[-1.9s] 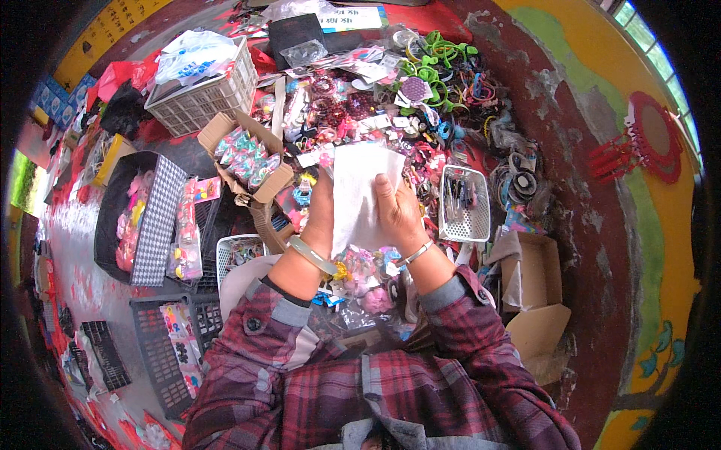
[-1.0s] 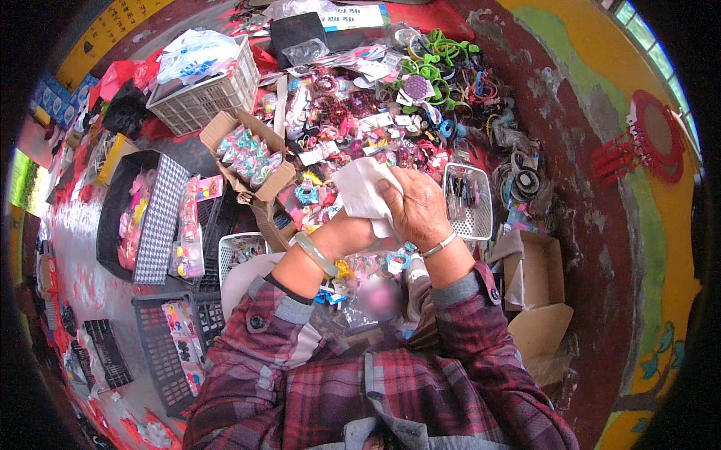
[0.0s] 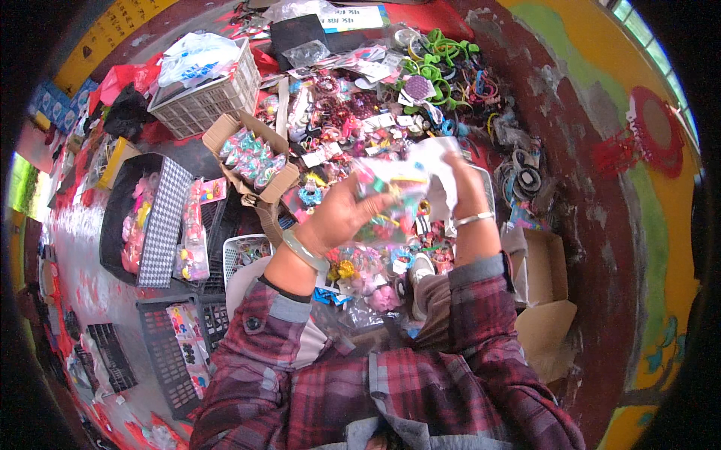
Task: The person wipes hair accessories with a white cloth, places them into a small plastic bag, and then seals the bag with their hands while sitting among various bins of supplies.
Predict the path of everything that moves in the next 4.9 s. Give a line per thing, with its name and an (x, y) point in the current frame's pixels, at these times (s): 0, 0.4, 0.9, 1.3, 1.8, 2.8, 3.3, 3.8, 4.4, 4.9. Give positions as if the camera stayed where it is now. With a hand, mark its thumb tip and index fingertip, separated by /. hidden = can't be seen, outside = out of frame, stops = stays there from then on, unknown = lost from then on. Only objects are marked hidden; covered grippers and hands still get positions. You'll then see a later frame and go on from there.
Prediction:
white cloth: (437, 163) (442, 159) (412, 151) (456, 167) (425, 174) (473, 157) (425, 158) (419, 166) (406, 165) (468, 143)
clear plastic bag of colorful hair accessories: (390, 197) (376, 186) (378, 168) (340, 157) (386, 163) (358, 153) (385, 156) (377, 159) (368, 152) (388, 169)
left hand: (388, 197)/(393, 178) (347, 154)/(366, 149) (379, 176)/(390, 163) (293, 143)/(327, 126) (346, 157)/(380, 143) (339, 146)/(356, 131) (384, 171)/(377, 144) (377, 166)/(371, 141) (374, 168)/(369, 147) (385, 177)/(381, 146)
right hand: (445, 151)/(430, 154) (472, 152)/(439, 136) (415, 153)/(406, 155) (490, 145)/(459, 128) (437, 153)/(399, 145) (517, 151)/(479, 115) (422, 156)/(405, 153) (424, 163)/(400, 156) (402, 169)/(401, 158) (469, 147)/(452, 133)

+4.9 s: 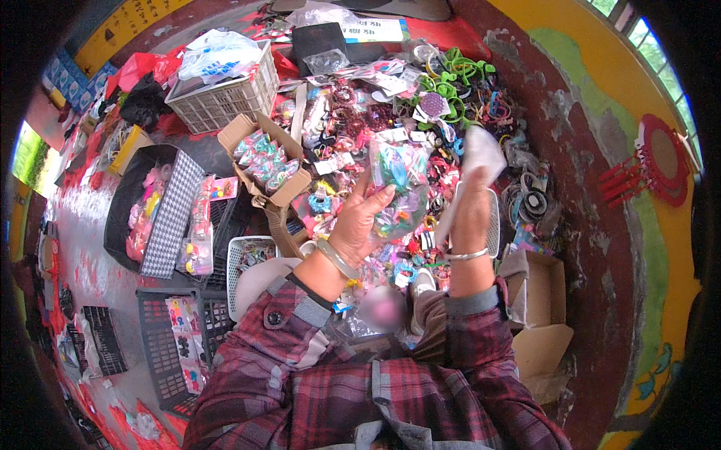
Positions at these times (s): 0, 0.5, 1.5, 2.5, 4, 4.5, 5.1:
white cloth: (477, 163) (432, 188) (462, 168) (443, 170) (434, 203) (460, 196) (410, 186)
clear plastic bag of colorful hair accessories: (399, 183) (420, 216) (408, 209) (399, 210) (409, 201) (396, 202) (372, 188)
left hand: (395, 190)/(394, 160) (420, 236)/(427, 194) (404, 215)/(413, 185) (401, 206)/(406, 178) (421, 211)/(417, 191) (394, 193)/(397, 184) (376, 175)/(375, 164)
right hand: (478, 167)/(462, 152) (438, 171)/(437, 189) (460, 170)/(444, 164) (448, 166)/(438, 152) (454, 168)/(431, 191) (495, 169)/(461, 164) (400, 186)/(399, 190)

